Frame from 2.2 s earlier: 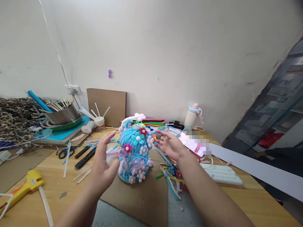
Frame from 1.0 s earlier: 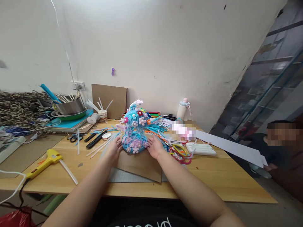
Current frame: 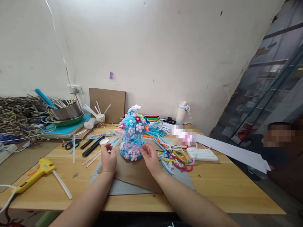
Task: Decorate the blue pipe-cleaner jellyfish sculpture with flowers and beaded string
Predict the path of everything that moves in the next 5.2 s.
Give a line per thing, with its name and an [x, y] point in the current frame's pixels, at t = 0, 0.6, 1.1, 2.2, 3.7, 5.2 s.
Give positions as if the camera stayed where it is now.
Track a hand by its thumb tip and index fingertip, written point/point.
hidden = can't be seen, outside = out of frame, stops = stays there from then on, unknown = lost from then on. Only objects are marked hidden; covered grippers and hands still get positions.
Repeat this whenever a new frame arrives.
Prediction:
left hand: [114, 148]/[112, 144] [133, 151]/[130, 143] [137, 151]/[137, 151] [131, 147]/[133, 148] [135, 149]/[136, 154] [124, 151]/[121, 149]
right hand: [142, 149]/[142, 148] [141, 147]/[138, 149] [136, 146]/[134, 146] [136, 152]/[132, 154] [134, 140]/[130, 139] [144, 140]/[143, 139]

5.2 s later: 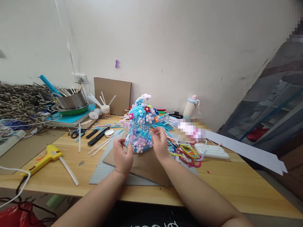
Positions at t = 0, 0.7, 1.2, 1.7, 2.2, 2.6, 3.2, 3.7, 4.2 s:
left hand: [130, 142]/[127, 140] [139, 138]/[141, 137] [143, 140]/[145, 141] [139, 143]/[138, 137] [146, 130]/[142, 133] [146, 131]/[143, 134] [146, 132]/[142, 134] [139, 135]/[138, 138] [122, 129]/[120, 126]
right hand: [151, 132]/[150, 131] [144, 136]/[140, 135] [143, 137]/[140, 139] [144, 136]/[143, 139] [152, 136]/[150, 137] [144, 136]/[140, 138] [143, 136]/[143, 141] [145, 141]/[145, 144] [151, 130]/[151, 127]

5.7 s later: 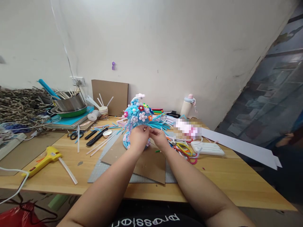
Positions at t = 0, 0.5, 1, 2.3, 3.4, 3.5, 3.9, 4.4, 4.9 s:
left hand: [148, 127]/[149, 129] [129, 141]/[127, 137] [128, 127]/[128, 127] [130, 128]/[127, 120] [136, 121]/[144, 113] [135, 121]/[144, 113] [140, 123]/[143, 110] [138, 127]/[137, 111] [128, 128]/[126, 125]
right hand: [147, 133]/[146, 134] [163, 123]/[156, 127] [126, 135]/[125, 132] [140, 130]/[141, 133] [140, 132]/[142, 132] [141, 132]/[142, 132] [142, 136]/[143, 134] [152, 141]/[152, 138] [139, 130]/[146, 108]

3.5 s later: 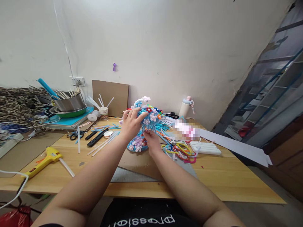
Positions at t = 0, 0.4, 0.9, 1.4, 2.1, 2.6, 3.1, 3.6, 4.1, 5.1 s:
left hand: [138, 121]/[147, 114] [143, 123]/[146, 111] [141, 127]/[141, 111] [132, 128]/[130, 125] [134, 128]/[133, 126] [138, 127]/[137, 127] [136, 126]/[131, 126] [137, 120]/[137, 121] [136, 116]/[138, 122] [124, 134]/[126, 133]
right hand: [143, 132]/[144, 132] [144, 136]/[145, 134] [154, 141]/[154, 138] [143, 130]/[150, 109] [143, 120]/[149, 97] [142, 120]/[148, 97] [141, 121]/[145, 98] [140, 118]/[144, 96] [140, 115]/[144, 94] [141, 120]/[145, 97]

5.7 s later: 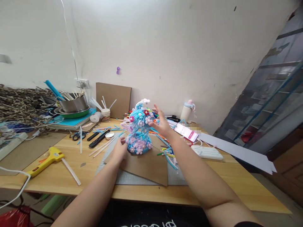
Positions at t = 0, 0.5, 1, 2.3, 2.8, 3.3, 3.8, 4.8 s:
blue pipe-cleaner jellyfish sculpture: [140, 129] [139, 131] [138, 131] [137, 130] [132, 127] [133, 126] [151, 121] [140, 119]
left hand: [128, 144]/[125, 138] [116, 138]/[121, 140] [119, 135]/[125, 136] [117, 133]/[124, 135] [118, 133]/[125, 136] [115, 133]/[123, 135] [129, 134]/[136, 134] [127, 133]/[132, 130]
right hand: [151, 121]/[155, 105] [159, 130]/[152, 132] [154, 132]/[147, 135] [151, 139]/[150, 139] [146, 135]/[143, 136] [147, 137]/[143, 136] [155, 134]/[153, 133] [148, 137]/[146, 132]

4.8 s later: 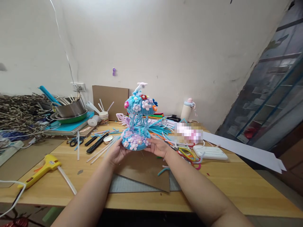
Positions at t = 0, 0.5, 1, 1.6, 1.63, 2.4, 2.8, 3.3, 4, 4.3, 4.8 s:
blue pipe-cleaner jellyfish sculpture: [138, 121] [137, 121] [137, 121] [136, 122] [136, 122] [140, 125] [138, 126] [138, 125] [139, 126] [142, 127] [149, 125]
left hand: [125, 137]/[130, 133] [126, 137]/[131, 134] [124, 137]/[129, 134] [125, 137]/[130, 135] [125, 138]/[130, 135] [127, 138]/[131, 136] [128, 139]/[134, 138] [127, 139]/[133, 137] [128, 139]/[133, 137] [129, 139]/[134, 137] [128, 143]/[132, 142]
right hand: [147, 140]/[144, 135] [146, 142]/[145, 136] [141, 147]/[150, 131] [140, 147]/[151, 133] [140, 147]/[151, 133] [153, 134]/[143, 136] [150, 134]/[143, 139] [148, 142]/[149, 132] [148, 136]/[145, 137] [152, 133]/[145, 137] [153, 134]/[146, 136]

